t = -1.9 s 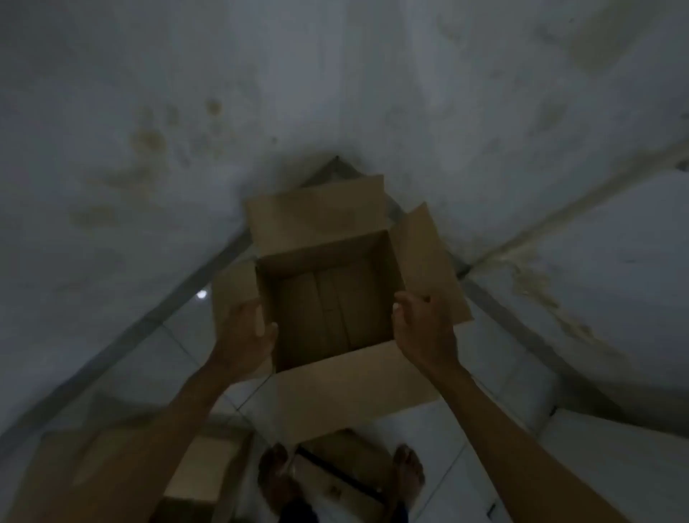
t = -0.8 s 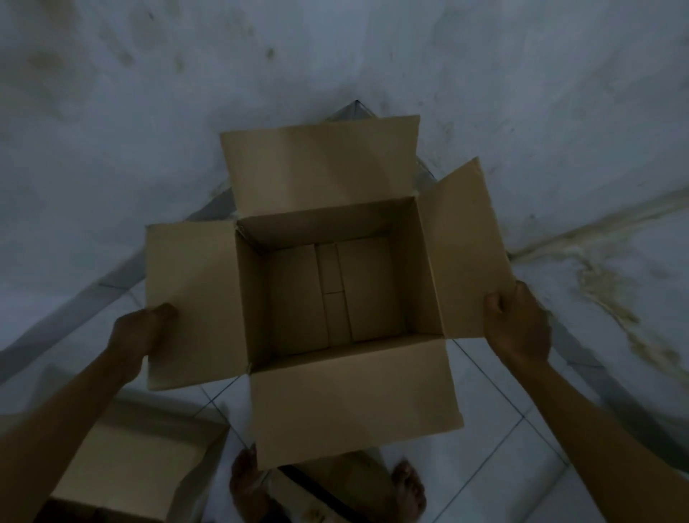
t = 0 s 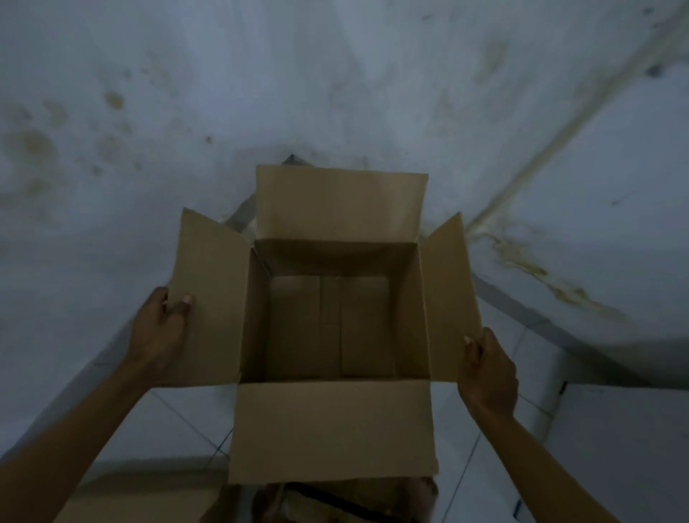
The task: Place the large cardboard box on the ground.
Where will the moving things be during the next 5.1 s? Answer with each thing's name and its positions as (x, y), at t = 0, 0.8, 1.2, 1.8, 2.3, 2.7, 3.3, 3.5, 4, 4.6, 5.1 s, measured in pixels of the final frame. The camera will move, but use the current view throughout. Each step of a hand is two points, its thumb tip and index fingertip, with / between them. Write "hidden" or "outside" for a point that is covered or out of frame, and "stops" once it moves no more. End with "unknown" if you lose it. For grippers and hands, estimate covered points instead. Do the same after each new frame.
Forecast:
large plain cardboard box: (335, 313) (427, 348) (447, 347) (446, 344) (450, 344) (449, 339) (449, 338) (450, 335) (455, 331) (457, 328) (458, 314)
left hand: (188, 295)/(185, 303) (353, 286)/(347, 298) (411, 285)/(404, 293) (414, 279)/(408, 286) (388, 301)/(352, 298) (398, 363)/(377, 368) (394, 334)/(380, 341) (398, 342)/(386, 337) (415, 332)/(406, 324) (415, 333)/(407, 325) (434, 321)/(411, 313)
right hand: (475, 336)/(476, 358) (639, 492)/(628, 510) (656, 483)/(639, 491) (637, 463)/(621, 468) (624, 490)/(637, 496) (574, 478)/(564, 483) (607, 470)/(598, 468) (603, 462)/(599, 458) (597, 447)/(584, 447) (586, 454)/(592, 457) (604, 437)/(591, 439)

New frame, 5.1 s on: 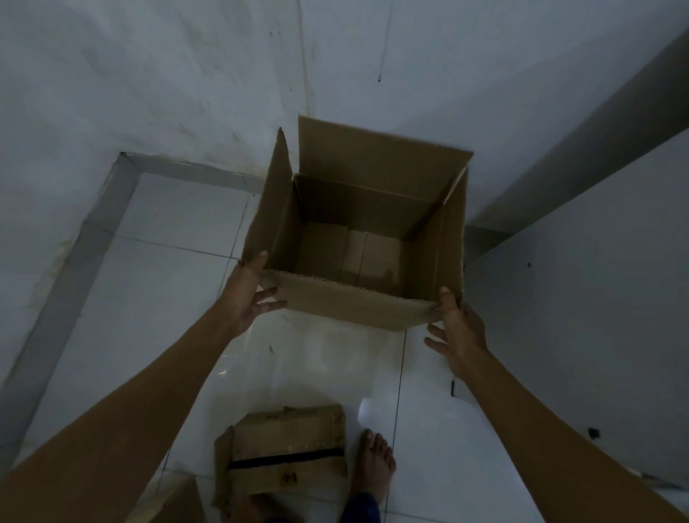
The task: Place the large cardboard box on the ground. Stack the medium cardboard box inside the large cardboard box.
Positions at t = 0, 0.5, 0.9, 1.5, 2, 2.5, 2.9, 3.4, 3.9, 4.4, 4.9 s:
large plain cardboard box: (360, 246) (360, 250) (359, 238) (362, 222) stops
small taped cardboard box: (285, 454) (285, 454) (285, 454) (285, 454) (285, 454) (290, 445) (329, 463) outside outside outside outside
left hand: (267, 257)/(258, 259) (248, 287)/(248, 297) (235, 350)/(235, 356) outside outside (227, 494)/(226, 485) outside/(266, 522) outside outside outside outside
right hand: (443, 293)/(446, 300) (441, 309)/(449, 325) (422, 347)/(446, 351) (375, 492)/(386, 462) (375, 512)/(380, 493) (339, 467)/(348, 442) (395, 504)/(384, 498) outside outside outside outside

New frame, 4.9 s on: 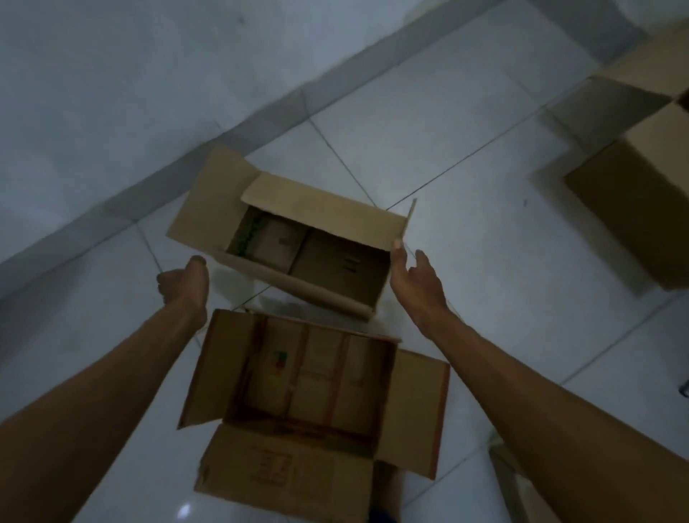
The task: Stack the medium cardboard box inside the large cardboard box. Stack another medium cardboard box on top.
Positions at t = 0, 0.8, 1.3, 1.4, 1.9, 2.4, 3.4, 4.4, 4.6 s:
narrow medium cardboard box: (310, 250) (309, 255) (329, 245) (345, 233) (505, 261) (605, 289) (611, 300) stops
left hand: (201, 261)/(186, 275) (229, 249)/(207, 241) (236, 246)/(233, 237) (248, 234)/(247, 225) (415, 231)/(413, 215) (530, 249)/(515, 230) (432, 309)/(422, 302) (205, 371)/(213, 376) (218, 360)/(230, 363)
right hand: (396, 241)/(418, 248) (375, 288)/(387, 270) (407, 287)/(406, 277) (424, 285)/(424, 269) (602, 330)/(600, 310) (676, 379)/outside (631, 418)/(622, 407) (406, 443)/(410, 436) (407, 444)/(403, 443)

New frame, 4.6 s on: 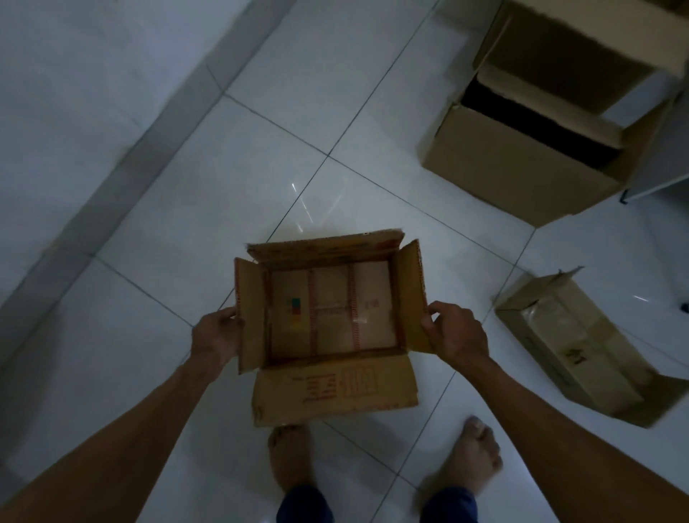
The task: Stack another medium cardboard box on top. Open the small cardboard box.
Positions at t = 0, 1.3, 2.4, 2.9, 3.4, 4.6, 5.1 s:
small taped cardboard box: (584, 347) (584, 347) (598, 369) (537, 458) (491, 491) (519, 396) (534, 387)
red-printed medium cardboard box: (331, 313) (459, 242) (454, 246) stops
left hand: (235, 317)/(248, 314) (439, 219)/(416, 210) (586, 323)/(571, 333) (509, 413)/(504, 422) (425, 430)/(438, 434) (457, 368)/(459, 377) (477, 365)/(486, 376)
right hand: (426, 315)/(423, 318) (570, 289)/(556, 291) (678, 441)/(663, 435) outside outside (632, 457)/(630, 443) (651, 447)/(642, 426)

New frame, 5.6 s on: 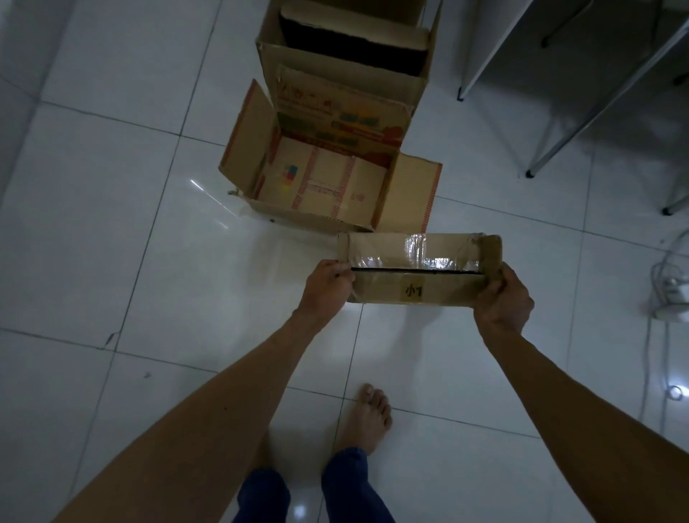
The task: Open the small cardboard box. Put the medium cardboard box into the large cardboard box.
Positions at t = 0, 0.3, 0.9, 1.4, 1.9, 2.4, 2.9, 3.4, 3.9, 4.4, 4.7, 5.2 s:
small taped cardboard box: (418, 270) (378, 301) (294, 299) (292, 310) (287, 311) (290, 311) (287, 312) (287, 316) (307, 308) stops
left hand: (357, 276)/(364, 275) (303, 292)/(311, 305) (225, 292)/(230, 290) (229, 328)/(224, 295) (256, 332)/(260, 311) (251, 337)/(253, 323) (239, 354)/(243, 340) (232, 335)/(234, 322) unknown
right hand: (502, 284)/(496, 266) (458, 321)/(458, 307) (357, 322)/(350, 317) (337, 330)/(349, 323) (299, 308)/(307, 280) (292, 318)/(301, 287) (312, 285)/(321, 284) (306, 294)/(313, 274) unknown

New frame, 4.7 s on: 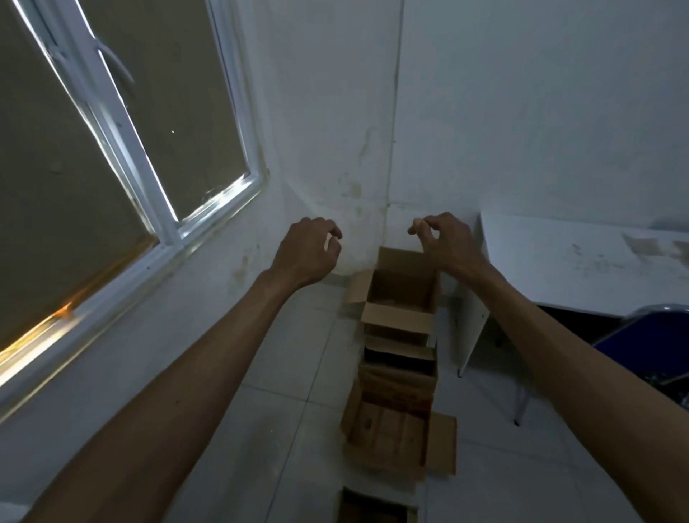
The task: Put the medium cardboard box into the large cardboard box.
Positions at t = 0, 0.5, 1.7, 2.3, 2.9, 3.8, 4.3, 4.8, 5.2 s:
left hand: (334, 237)/(337, 234) (360, 229)/(366, 228) (309, 181)/(315, 185) (351, 209)/(354, 212) (364, 274)/(363, 277) (371, 349)/(369, 334) (370, 344)/(359, 330) (371, 351)/(369, 331) (374, 338)/(362, 332)
right hand: (419, 219)/(412, 231) (429, 204)/(421, 215) (363, 190)/(360, 195) (397, 214)/(394, 221) (415, 284)/(409, 286) (422, 361)/(434, 352) (424, 351)/(442, 352) (415, 361)/(438, 345) (420, 343)/(438, 349)

